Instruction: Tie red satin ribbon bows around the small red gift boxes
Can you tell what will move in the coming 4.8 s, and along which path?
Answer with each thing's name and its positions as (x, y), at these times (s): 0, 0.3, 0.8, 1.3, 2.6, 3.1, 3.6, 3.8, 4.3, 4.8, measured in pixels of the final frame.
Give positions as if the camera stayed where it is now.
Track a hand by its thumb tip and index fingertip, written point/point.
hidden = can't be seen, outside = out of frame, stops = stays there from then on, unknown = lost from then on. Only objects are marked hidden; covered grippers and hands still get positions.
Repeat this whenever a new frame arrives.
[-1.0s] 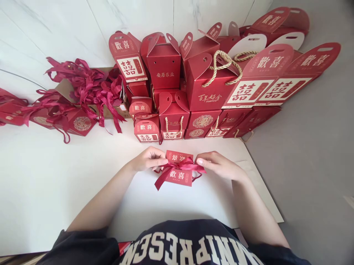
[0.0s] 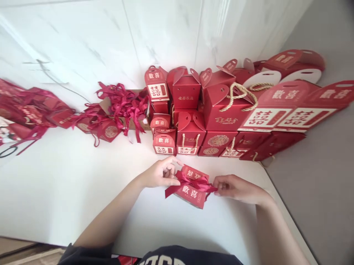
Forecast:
left hand: (178, 182)/(179, 167) (103, 152)/(91, 148) (110, 154)/(94, 154) (103, 151)/(64, 158) (167, 194)/(165, 187) (175, 191)/(169, 204) (174, 188)/(169, 198) (167, 181)/(163, 191) (174, 191)/(172, 201) (169, 223)/(169, 218)
right hand: (216, 193)/(218, 194) (213, 179)/(219, 187) (212, 177)/(218, 184) (211, 176)/(217, 183) (207, 166)/(208, 171) (198, 177)/(203, 182) (201, 185)/(203, 185) (197, 178)/(199, 180) (195, 178)/(198, 184) (194, 174)/(192, 175)

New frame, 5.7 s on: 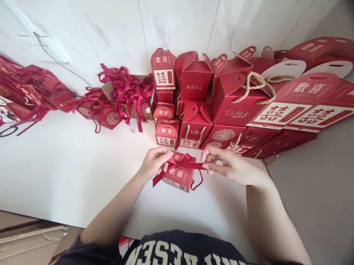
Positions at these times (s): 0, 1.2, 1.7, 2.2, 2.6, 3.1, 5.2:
left hand: (174, 154)/(165, 163) (177, 171)/(174, 166) (177, 173)/(176, 167) (176, 171)/(170, 167) (174, 165)/(167, 168) (174, 163)/(166, 168) unknown
right hand: (206, 165)/(206, 165) (187, 159)/(186, 160) (190, 162)/(197, 168) (191, 161)/(197, 167) (186, 161)/(185, 159) (183, 167)/(185, 167) (202, 173)/(204, 175)

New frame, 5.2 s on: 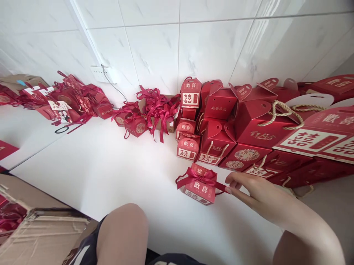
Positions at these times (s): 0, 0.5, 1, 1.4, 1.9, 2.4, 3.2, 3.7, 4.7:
small red gift box with satin ribbon bow: (199, 184) (202, 184) (202, 184) (203, 178) (203, 178) (201, 181) (202, 181) (204, 182) (208, 183)
right hand: (227, 185)/(229, 189) (236, 185)/(234, 184) (219, 195)/(215, 197) (184, 201)/(181, 192) (205, 212)/(196, 201) (222, 210)/(213, 206) (229, 211)/(220, 216) (221, 184)/(228, 192) (219, 181)/(218, 186)

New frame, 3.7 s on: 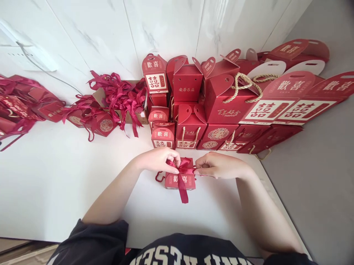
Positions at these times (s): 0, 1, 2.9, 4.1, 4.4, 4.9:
left hand: (180, 174)/(177, 169) (183, 177)/(180, 166) (185, 174)/(181, 173) (178, 187)/(179, 172) (178, 185)/(179, 168) (182, 168)/(178, 173)
right hand: (196, 173)/(204, 178) (193, 171)/(194, 175) (194, 155)/(191, 160) unknown

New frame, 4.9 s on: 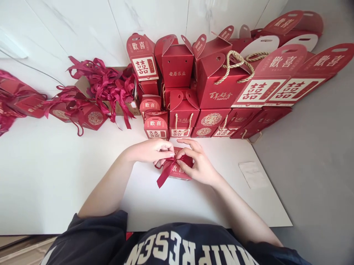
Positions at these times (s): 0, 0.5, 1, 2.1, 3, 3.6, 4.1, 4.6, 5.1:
left hand: (174, 156)/(171, 161) (173, 161)/(169, 161) (175, 163)/(169, 165) (174, 167)/(168, 161) (175, 170)/(168, 164) (176, 170)/(166, 163) (175, 163)/(168, 164) (175, 161)/(168, 164) (175, 160)/(168, 163)
right hand: (180, 162)/(177, 161) (179, 164)/(179, 163) (198, 154)/(203, 171) (210, 142)/(204, 142) (187, 155)/(194, 165) (188, 156)/(194, 165) (181, 162)/(180, 159) (180, 165)/(180, 164) (182, 162)/(182, 160)

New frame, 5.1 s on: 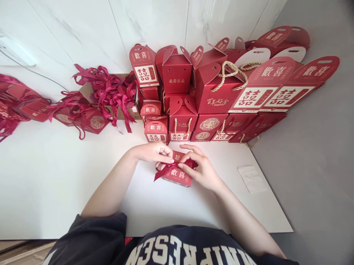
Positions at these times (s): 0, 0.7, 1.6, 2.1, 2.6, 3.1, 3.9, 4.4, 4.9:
small red gift box with satin ribbon bow: (178, 169) (178, 168) (177, 168) (175, 173) (175, 178) (122, 150) (67, 135) (20, 121) (20, 121)
small red gift box with cord handles: (156, 130) (156, 130) (156, 130) (156, 130) (156, 130) (156, 130) (156, 130) (156, 130) (162, 161)
left hand: (175, 163)/(168, 166) (175, 163)/(167, 167) (171, 157)/(170, 154) (151, 154)/(152, 148) (179, 202)/(165, 159) (127, 163)/(106, 146) unknown
right hand: (182, 165)/(182, 163) (196, 169)/(201, 180) (207, 167)/(204, 172) (199, 170)/(193, 171) (200, 164)/(198, 169) (201, 164)/(199, 169) (199, 164)/(198, 169) (199, 164)/(198, 170) (195, 165)/(189, 167)

